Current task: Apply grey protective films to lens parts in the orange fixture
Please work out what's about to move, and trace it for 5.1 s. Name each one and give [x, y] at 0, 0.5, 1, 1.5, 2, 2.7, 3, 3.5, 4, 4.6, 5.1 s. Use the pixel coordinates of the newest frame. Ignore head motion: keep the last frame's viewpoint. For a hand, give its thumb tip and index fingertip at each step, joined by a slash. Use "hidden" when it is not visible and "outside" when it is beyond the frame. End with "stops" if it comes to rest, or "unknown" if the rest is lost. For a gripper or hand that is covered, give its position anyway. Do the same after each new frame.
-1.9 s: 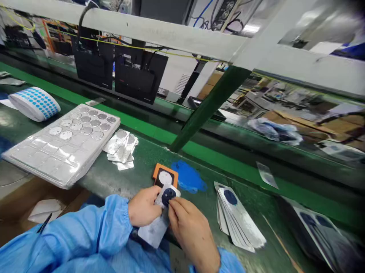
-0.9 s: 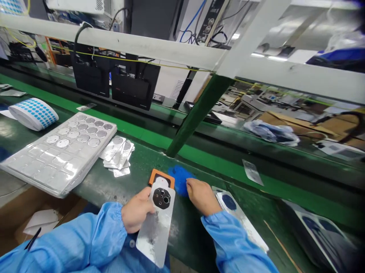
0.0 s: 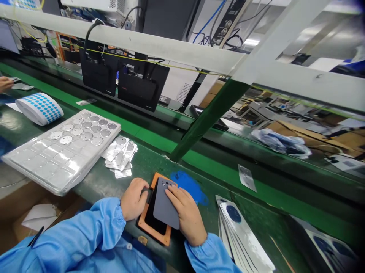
grey protective film sheet: [167, 203] [164, 204] [163, 203] [160, 207] [159, 210] [140, 175] [119, 147] [115, 147] stops
round white lens part: hidden hidden hidden hidden hidden [142, 162] [121, 138] hidden hidden hidden hidden
round white lens part: [66, 140] [66, 140] [66, 140] [66, 140] [66, 140] [66, 140] [66, 140] [66, 140] [63, 139] [112, 163] [161, 187]
left hand: [144, 192]/[148, 188] [144, 191]/[148, 188] [145, 189]/[150, 186] [160, 193]/[160, 190] [157, 201]/[151, 198] [138, 174]/[140, 169] [118, 146]/[116, 137] [59, 136]/[57, 134] [64, 141]/[63, 136] [152, 192]/[152, 186] [148, 189]/[150, 188]
right hand: [173, 201]/[165, 190] [171, 203]/[163, 193] [170, 202]/[161, 193] [167, 181]/[159, 176] [152, 171]/[155, 162] [144, 211]/[144, 191] [157, 186]/[157, 180] [161, 185]/[162, 182] [161, 184]/[163, 182] [170, 192]/[167, 186] [161, 199]/[158, 192]

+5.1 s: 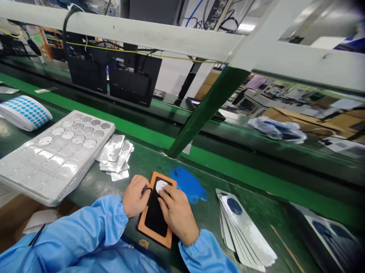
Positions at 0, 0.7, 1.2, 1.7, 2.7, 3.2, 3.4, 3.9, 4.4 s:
grey protective film sheet: [248, 228] [248, 226] [277, 224] [146, 259] [149, 255] [154, 244] [161, 241] [175, 213] [163, 205]
round blue peel-off liner: [234, 206] [239, 205] [286, 200] [162, 219] [164, 220] [184, 191] hidden hidden hidden
left hand: [147, 190]/[150, 188] [156, 195]/[161, 192] [165, 204]/[164, 198] [156, 227]/[165, 215] [155, 229]/[165, 220] [153, 224]/[162, 203] [159, 222]/[167, 205] [150, 197]/[154, 187] [143, 193]/[148, 189]
right hand: [162, 198]/[158, 192] [247, 220]/[255, 223] [275, 214]/[268, 210] [164, 228]/[166, 219] [165, 235]/[161, 238] [199, 185]/[197, 186] [195, 200]/[194, 185] [180, 211]/[172, 196] [172, 202]/[163, 192]

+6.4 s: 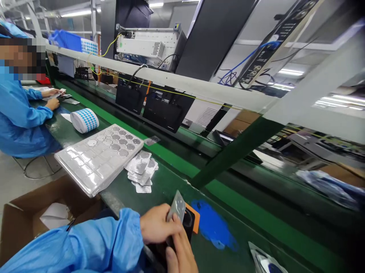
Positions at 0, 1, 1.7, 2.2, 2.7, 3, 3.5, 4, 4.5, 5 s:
grey protective film sheet: [176, 215] [138, 160] stops
grey protective film sheet: [274, 267] [274, 267] [274, 267] [274, 267] [274, 267] [274, 267] [274, 267] [274, 267] outside outside
round white lens part: [92, 143] [92, 143] [93, 141] [131, 172] [181, 214] stops
round blue peel-off liner: [275, 269] [275, 269] [275, 269] [275, 269] [275, 269] [275, 269] [275, 269] [275, 269] [275, 269] [294, 261]
left hand: [178, 224]/[175, 217] [92, 143]/[88, 140] [96, 134]/[92, 134] [171, 220]/[170, 210] [164, 210]/[165, 209] [164, 210]/[165, 208] [166, 210]/[166, 210] [172, 212]/[173, 210] [178, 220]/[183, 217] [184, 222]/[183, 219]

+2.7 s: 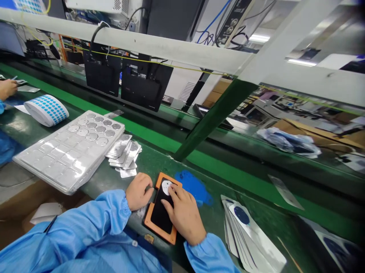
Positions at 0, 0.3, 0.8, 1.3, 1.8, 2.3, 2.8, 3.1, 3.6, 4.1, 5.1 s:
grey protective film sheet: [255, 236] [255, 236] [255, 236] [255, 236] [248, 230] [254, 231] [162, 237] [161, 242] [162, 242] [163, 243] [190, 237]
round blue peel-off liner: [242, 215] [242, 215] [242, 215] [242, 215] [242, 215] [257, 202] [171, 211] [171, 215] [173, 217] [175, 216] hidden
left hand: [150, 188]/[151, 187] [151, 188]/[151, 187] [152, 189]/[152, 188] [158, 189]/[159, 187] [164, 194]/[169, 190] [169, 195]/[168, 192] [164, 222]/[174, 211] [159, 226]/[172, 218] [162, 227]/[174, 219] [163, 226]/[174, 217] [183, 232]/[189, 212]
right hand: [165, 199]/[169, 187] [163, 200]/[169, 187] [165, 205]/[168, 187] [164, 205]/[167, 189] [253, 230]/[265, 226] [257, 226]/[256, 220] [173, 224]/[172, 217] [173, 226]/[170, 222] [175, 228]/[171, 223] [172, 233]/[170, 236] [182, 235]/[186, 216]

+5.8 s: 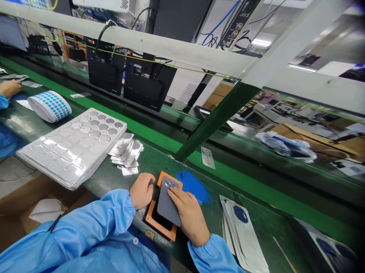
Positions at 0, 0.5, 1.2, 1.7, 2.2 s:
grey protective film sheet: [169, 201] [169, 200] [165, 211] [165, 199] [134, 152]
left hand: [149, 186]/[154, 182] [151, 186]/[156, 182] [166, 201]/[160, 198] [167, 207]/[163, 199] [122, 156]/[123, 148]
right hand: [176, 201]/[168, 190] [174, 202]/[166, 191] [156, 170]/[157, 162] unknown

